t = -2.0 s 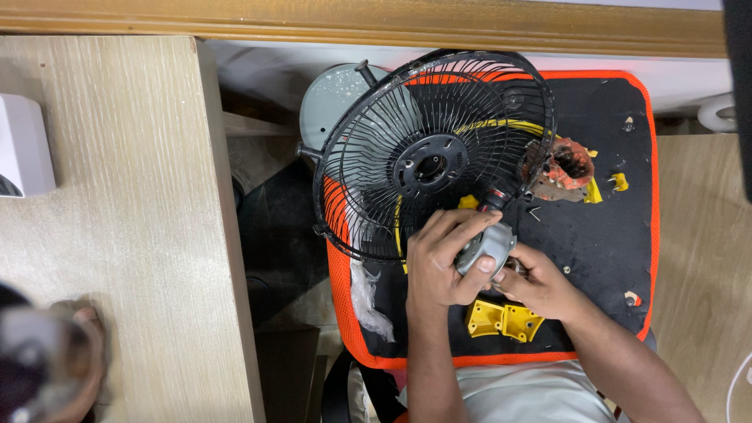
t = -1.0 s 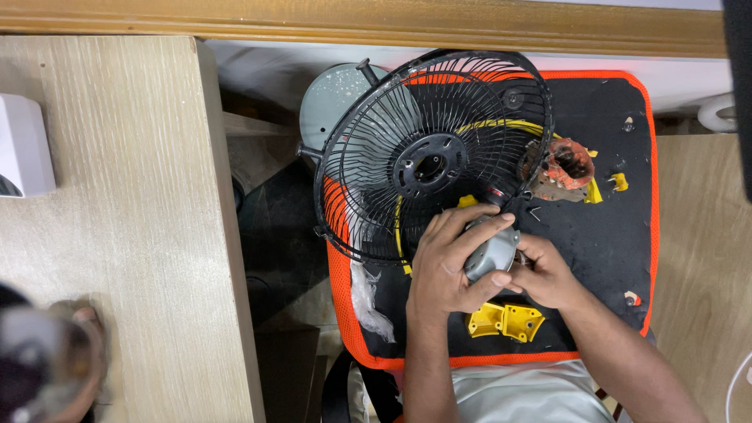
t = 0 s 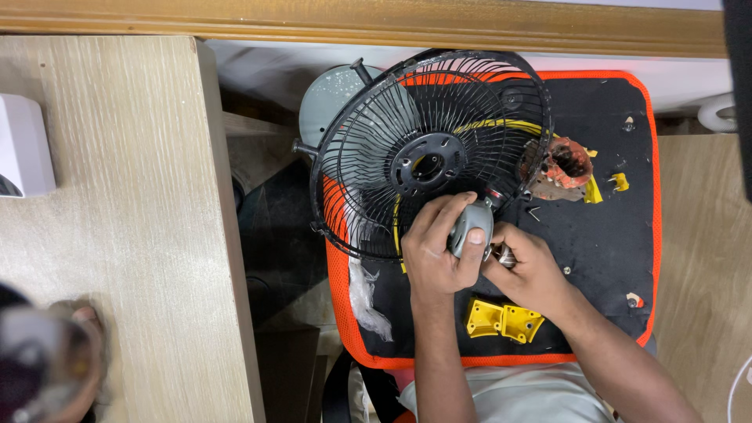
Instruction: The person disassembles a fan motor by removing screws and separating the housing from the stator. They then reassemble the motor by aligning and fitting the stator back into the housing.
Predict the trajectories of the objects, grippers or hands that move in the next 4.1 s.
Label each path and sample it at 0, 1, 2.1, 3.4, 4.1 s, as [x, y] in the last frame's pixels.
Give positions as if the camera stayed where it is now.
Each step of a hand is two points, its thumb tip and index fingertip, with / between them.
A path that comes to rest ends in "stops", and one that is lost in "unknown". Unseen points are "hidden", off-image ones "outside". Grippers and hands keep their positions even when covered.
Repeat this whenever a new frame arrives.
left hand: [481, 224]/[468, 191] [483, 224]/[472, 192] [504, 248]/[495, 199] [511, 242]/[492, 200] [508, 244]/[488, 201]
right hand: [481, 257]/[486, 247] [485, 255]/[481, 250] [492, 252]/[479, 246] [484, 260]/[481, 241] [483, 265]/[497, 222]

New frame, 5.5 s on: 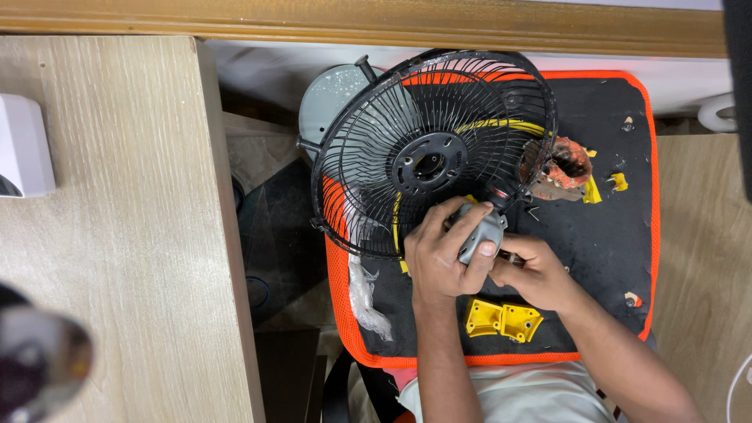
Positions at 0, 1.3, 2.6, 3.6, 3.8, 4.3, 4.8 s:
grey metal motor housing: [481, 234] [476, 231] [483, 246] [475, 237] [475, 237] [483, 251] [486, 248]
left hand: [494, 237]/[485, 204] [481, 229]/[482, 201] [518, 274]/[504, 220] [510, 247]/[480, 207] [511, 248]/[480, 208] [505, 279]/[484, 215] [504, 264]/[499, 229]
right hand: [487, 266]/[479, 263] [477, 275]/[477, 255] [502, 266]/[480, 245] [482, 266]/[486, 235] [482, 266]/[489, 228] [492, 276]/[487, 254] [494, 272]/[484, 251]

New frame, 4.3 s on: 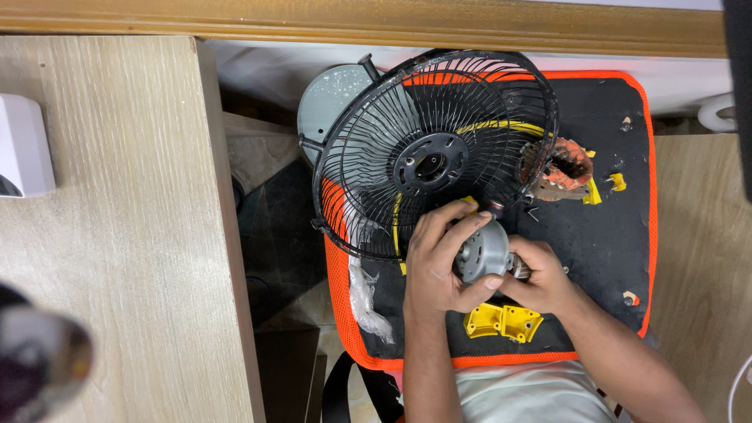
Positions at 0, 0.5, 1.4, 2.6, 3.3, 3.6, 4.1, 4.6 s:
grey metal motor housing: [483, 250] [486, 247] [477, 234] [477, 233] [478, 243] [482, 247] [480, 239] [477, 237]
metal motor rotor with shaft: [518, 267] [516, 261] [503, 266] [492, 276] [503, 267] [507, 271] [506, 259] [505, 256]
left hand: [505, 278]/[484, 214] [504, 263]/[499, 229] [483, 235]/[482, 206] [476, 234]/[482, 208] [483, 253]/[482, 219] [499, 266]/[488, 227] [493, 246]/[484, 212] [495, 249]/[490, 221]
right hand: [491, 275]/[486, 253] [493, 271]/[483, 250] [484, 277]/[487, 254] [478, 279]/[484, 259] [514, 254]/[491, 237] [504, 250]/[478, 249] [480, 261]/[493, 245] [479, 262]/[489, 242]

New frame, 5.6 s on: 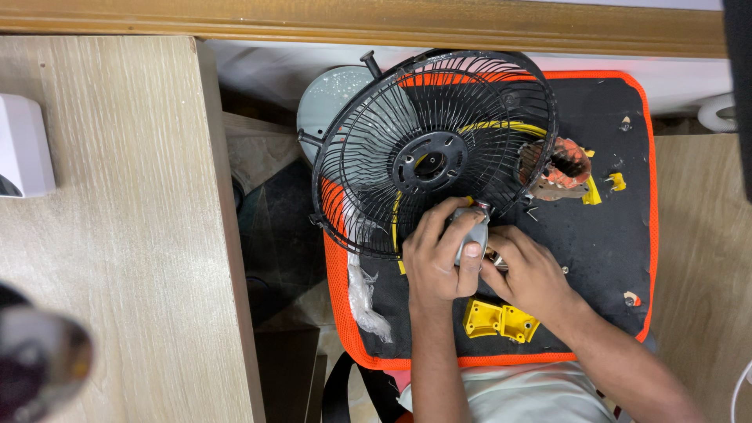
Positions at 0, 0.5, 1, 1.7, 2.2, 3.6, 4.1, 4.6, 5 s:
grey metal motor housing: [471, 234] [472, 234] [473, 233] [471, 233] [475, 239] [494, 254] [484, 243] [494, 243] [499, 247]
left hand: [477, 238]/[479, 211] [475, 234]/[479, 210] [471, 234]/[479, 212] [471, 230]/[477, 208] [502, 252]/[476, 204] [523, 288]/[489, 215] [516, 263]/[464, 204] [517, 269]/[524, 233] [522, 278]/[520, 250]
right hand: [479, 263]/[489, 241] [486, 260]/[483, 253] [478, 271]/[486, 252] [478, 274]/[486, 250] [481, 268]/[490, 241] [487, 282]/[480, 267] [488, 264]/[486, 251] [484, 274]/[485, 264] [496, 275]/[495, 264]

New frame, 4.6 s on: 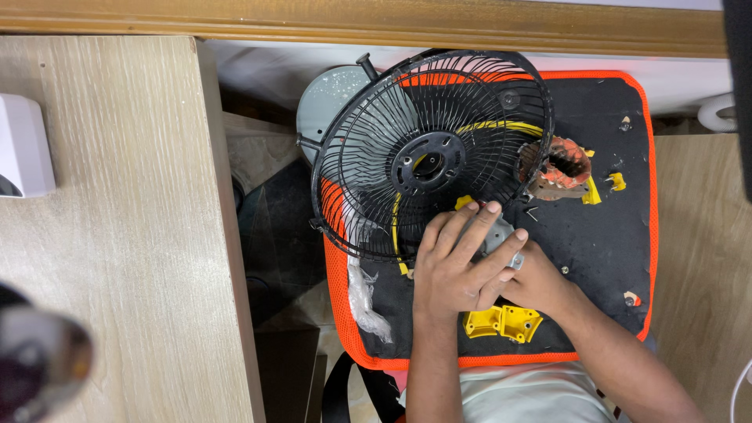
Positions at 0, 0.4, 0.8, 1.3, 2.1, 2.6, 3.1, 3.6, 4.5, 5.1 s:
grey metal motor housing: [493, 243] [498, 247] [485, 244] [481, 237] [479, 237] [480, 237] [476, 235] [477, 235] [487, 243] [519, 226]
left hand: [516, 269]/[523, 233] [521, 277]/[519, 250] [502, 258]/[499, 229] [493, 246]/[491, 221] [488, 245]/[489, 217] [495, 248]/[492, 220] [486, 241]/[486, 215] [494, 234]/[488, 214] [503, 251]/[487, 205] [524, 283]/[468, 187]
right hand: [484, 273]/[484, 264] [495, 274]/[494, 263] [487, 260]/[482, 259] [484, 262]/[478, 253] [480, 264]/[485, 242] [483, 260]/[479, 252] [477, 266]/[486, 247] [482, 263]/[487, 242] [488, 268]/[488, 252] [506, 285]/[494, 249]

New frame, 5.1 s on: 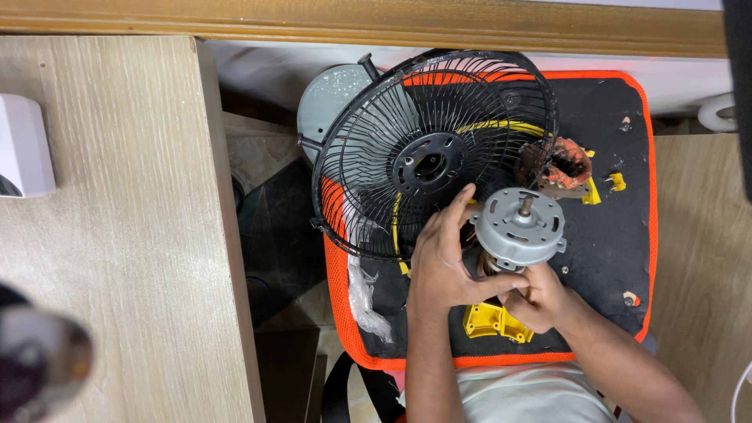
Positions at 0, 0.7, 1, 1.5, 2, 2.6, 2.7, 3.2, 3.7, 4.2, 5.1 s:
grey metal motor housing: [519, 226] [457, 218] [445, 217] [444, 218] [457, 217] [477, 215] [475, 215] [479, 215] [474, 218] [516, 243] [515, 238]
metal motor rotor with shaft: [499, 261] [458, 258] [454, 259] [452, 259] [456, 250] [460, 240] [457, 240] [459, 247] [461, 256] [468, 255] [482, 253]
red and black screwdriver: hidden hidden [496, 224] [478, 272] [584, 243] [539, 255] [549, 277] [544, 226] [534, 241] [539, 212] [547, 218]
left hand: [525, 282]/[468, 187] [455, 237]/[424, 181] [445, 233]/[412, 185] [450, 232]/[413, 185] [470, 238]/[421, 185] [484, 230]/[437, 202] [486, 228]/[438, 212] [480, 239]/[451, 198] [477, 250]/[454, 218] [503, 258]/[522, 245] [491, 242]/[483, 238]
right hand: [506, 284]/[494, 248] [474, 264]/[476, 239] [472, 259]/[469, 244] [492, 268]/[489, 268] [549, 252]/[558, 222] [516, 273]/[522, 245] [524, 268]/[522, 234] [539, 250]/[550, 218] [526, 265]/[543, 226] [545, 284]/[547, 194] [549, 273]/[558, 200]

